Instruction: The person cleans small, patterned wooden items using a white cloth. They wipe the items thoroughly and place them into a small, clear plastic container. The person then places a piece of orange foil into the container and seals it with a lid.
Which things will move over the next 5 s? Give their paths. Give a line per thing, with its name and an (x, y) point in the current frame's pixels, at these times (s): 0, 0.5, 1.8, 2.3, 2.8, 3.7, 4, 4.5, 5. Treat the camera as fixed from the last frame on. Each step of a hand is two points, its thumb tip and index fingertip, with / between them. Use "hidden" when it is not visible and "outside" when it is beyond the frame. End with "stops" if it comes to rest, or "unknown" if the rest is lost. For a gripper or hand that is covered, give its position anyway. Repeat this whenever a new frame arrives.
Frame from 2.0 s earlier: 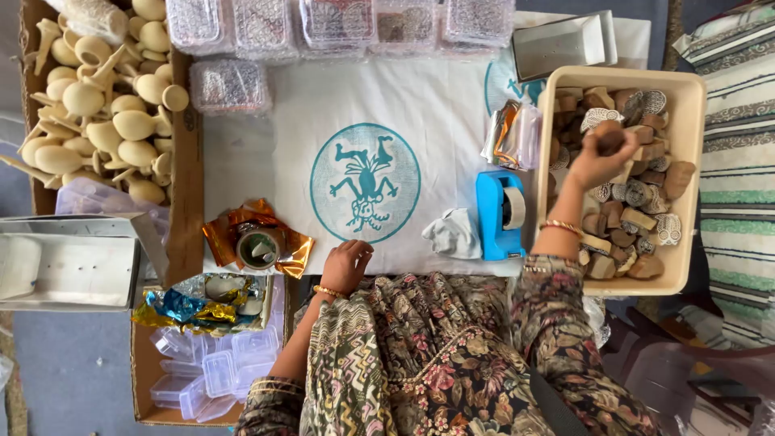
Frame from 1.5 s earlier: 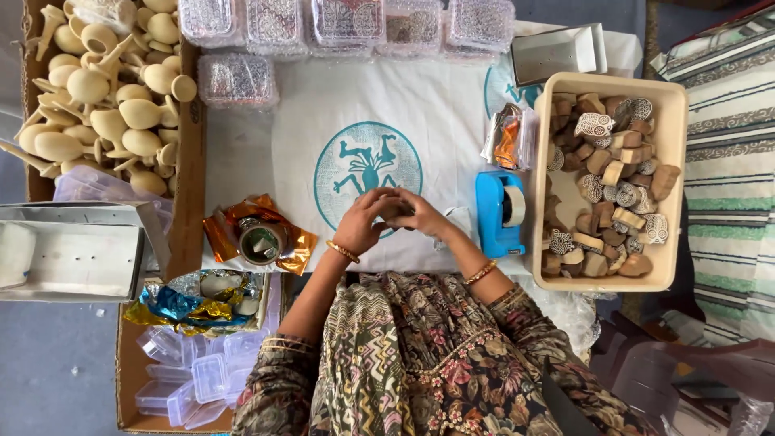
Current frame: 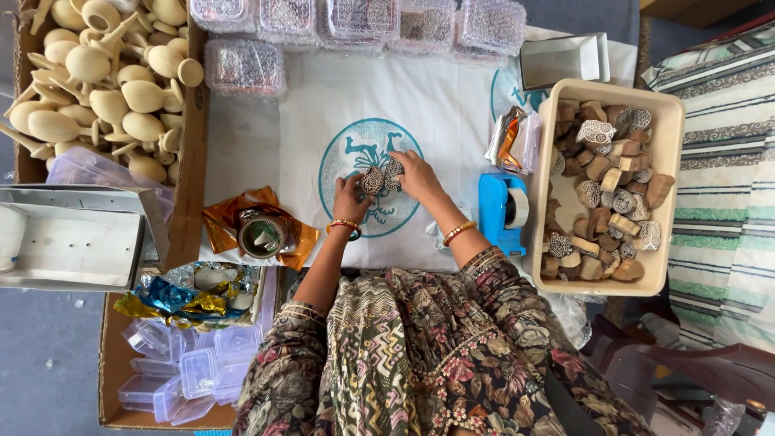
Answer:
oval carved wooden block: (392, 174) (409, 162) stops
small white wiping cloth: (438, 233) (437, 224) (377, 176) (369, 165) (381, 155) (386, 177) (379, 165) (388, 175) (378, 171)
left hand: (373, 199)/(362, 175) (372, 201)/(360, 175) (375, 190)/(367, 177) (374, 193)/(366, 182) (375, 196)/(370, 182) (378, 196)/(372, 179) (380, 194)/(372, 182) (378, 197)/(372, 181) (369, 172)/(355, 160)
right hand: (395, 179)/(390, 155) (431, 234)/(431, 202) (380, 182)/(377, 164) (377, 178)/(363, 163) (383, 178)/(370, 159) (384, 198)/(390, 176) (383, 177)/(379, 154) (386, 183)/(386, 163) (379, 181)/(379, 163)

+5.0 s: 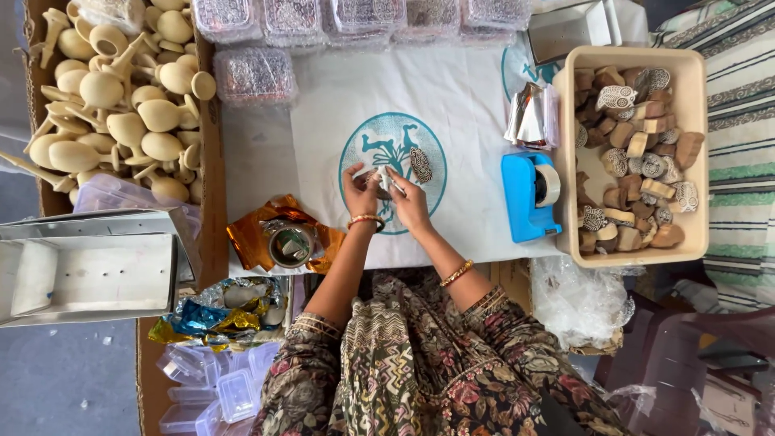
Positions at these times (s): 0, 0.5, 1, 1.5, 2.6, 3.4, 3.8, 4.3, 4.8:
paisley carved wooden block: (372, 180) (378, 182) (384, 186) hidden (395, 203) (401, 202) (381, 196) hidden hidden
left hand: (377, 175)/(362, 165) (385, 185)/(374, 171) (394, 186)/(384, 173) (379, 183)/(368, 183) (393, 190)/(395, 197) (402, 189)/(392, 176) (367, 171)/(373, 161) (378, 188)/(380, 173) (387, 187)/(378, 187)

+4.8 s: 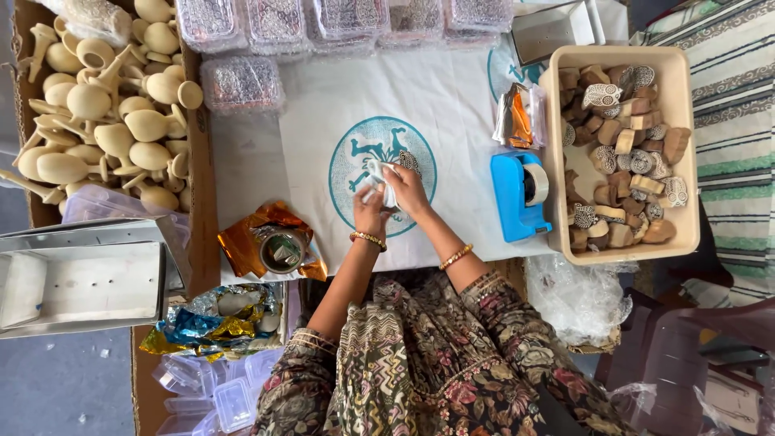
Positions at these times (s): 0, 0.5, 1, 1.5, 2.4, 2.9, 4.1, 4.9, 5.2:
paisley carved wooden block: hidden hidden hidden hidden (388, 203) hidden (363, 176) (378, 188) (379, 168)
small white wiping cloth: (383, 184) (371, 183) (361, 184) (375, 183) (388, 170) (381, 194) (387, 183) (403, 163) (397, 182)
left hand: (379, 187)/(370, 186) (375, 193)/(377, 183) (358, 186)/(361, 183) (361, 182)/(363, 176) (371, 182)/(388, 178) (370, 183)/(381, 184) (366, 174)/(360, 166) (394, 186)/(381, 176) (388, 178)/(371, 155)
right hand: (383, 174)/(376, 167) (377, 185)/(368, 172) (367, 192)/(359, 173) (382, 186)/(380, 168) (391, 165)/(387, 148) (384, 183)/(376, 170) (391, 184)/(382, 180) (413, 160)/(405, 148) (402, 180)/(398, 166)

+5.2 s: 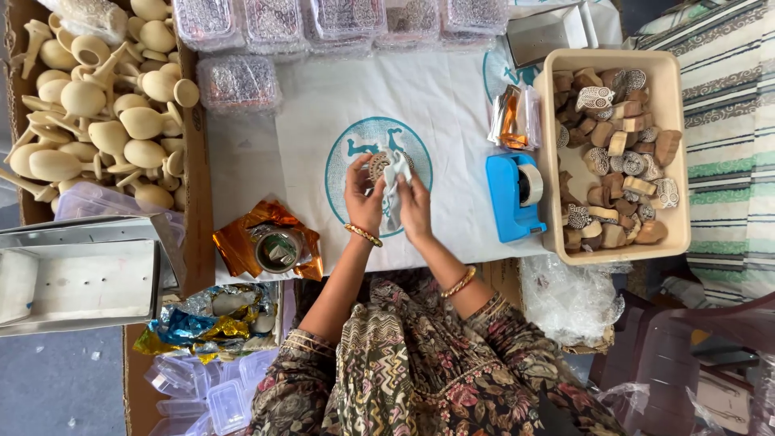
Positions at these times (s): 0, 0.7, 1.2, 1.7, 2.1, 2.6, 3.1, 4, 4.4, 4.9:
paisley carved wooden block: (377, 167) (377, 189) (389, 186) (388, 191) (377, 188) (352, 170) (348, 178) stops
small white wiping cloth: (395, 182) (395, 178) (403, 160) (405, 163) (399, 178) (403, 196) (414, 198) (400, 196) (393, 189) (399, 195)
left hand: (386, 177)/(369, 155) (391, 194)/(378, 174) (399, 185)/(382, 176) (406, 199)/(393, 176) (391, 188)/(372, 176) (359, 168)/(347, 163) (387, 181)/(403, 177) (383, 199)/(390, 196) (359, 191)/(382, 180) (390, 208)/(392, 192)
right hand: (400, 179)/(395, 165) (399, 179)/(396, 167) (416, 165)/(407, 162) (420, 163)/(408, 161) (403, 185)/(393, 183) (407, 201)/(407, 183) (459, 178)/(429, 156) (426, 198)/(422, 189) (394, 231)/(391, 216) (419, 195)/(425, 179)

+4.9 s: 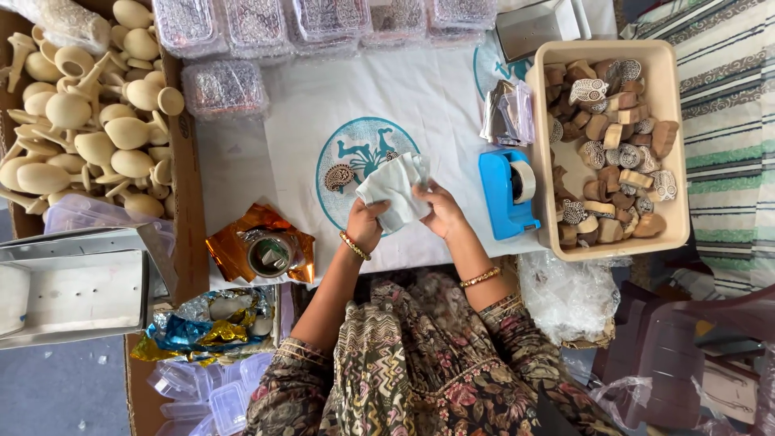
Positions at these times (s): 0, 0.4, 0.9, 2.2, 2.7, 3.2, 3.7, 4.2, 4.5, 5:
oval carved wooden block: (399, 162) (399, 162) (399, 162) (409, 180) (407, 199) (384, 184) (397, 186) (391, 178) (396, 181) (410, 186)
small white wiping cloth: (395, 190) (381, 192) (400, 197) (415, 169) (400, 165) (397, 174) (401, 166) (415, 164) (406, 171) (412, 162)
left hand: (387, 203)/(388, 187) (383, 195)/(393, 185) (390, 203)/(394, 186) (412, 192)/(405, 174) (406, 192)/(402, 177) (390, 183)/(378, 169) (400, 181)/(372, 151) (388, 176)/(376, 170) (395, 178)/(388, 164) (412, 188)/(410, 177)
right hand: (415, 189)/(421, 173) (401, 212)/(394, 199) (399, 210)/(405, 191) (419, 173)/(416, 166) (407, 167)/(403, 154) (399, 176)/(395, 166) (406, 170)/(398, 157) (413, 174)/(412, 154) (408, 179)/(401, 166) (414, 168)/(407, 153)

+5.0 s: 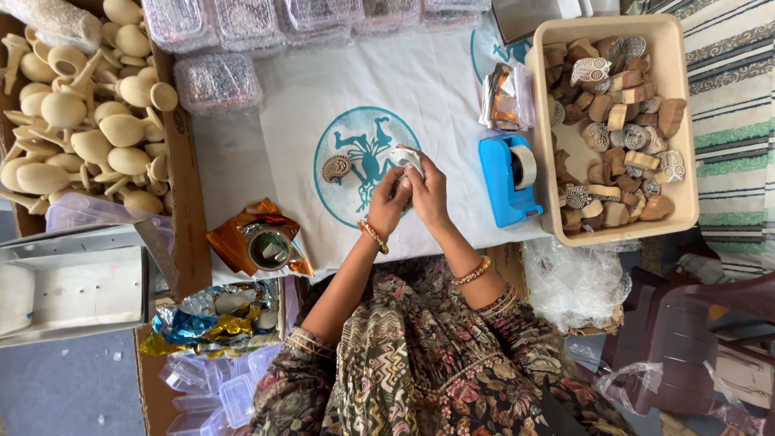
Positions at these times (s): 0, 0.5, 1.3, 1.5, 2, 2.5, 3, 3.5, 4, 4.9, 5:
oval carved wooden block: (404, 184) (385, 171) (385, 183) (394, 191) (397, 201) (390, 180) (398, 196) (413, 214) (379, 188) (393, 193) (400, 188)
small white wiping cloth: (407, 159) (405, 172) (402, 168) (405, 173) (397, 177) (411, 181) (413, 191) (404, 174) (404, 188) (399, 174) (407, 167)
left hand: (409, 185)/(407, 174) (385, 172)/(380, 162) (387, 173)/(382, 168) (395, 182)/(394, 180) (394, 188)/(385, 175) (392, 190)/(369, 168) (400, 195)/(388, 181) (411, 196)/(405, 186) (388, 182)/(362, 165) (393, 185)/(383, 172) (405, 196)/(393, 173)
right hand: (410, 165)/(402, 149) (403, 176)/(398, 155) (398, 178)/(398, 156) (406, 175)/(398, 165) (396, 180)/(389, 170) (410, 171)/(401, 160) (407, 184)/(396, 175) (406, 178)/(395, 165) (402, 184)/(392, 175) (398, 178)/(392, 161) (407, 172)/(401, 155)

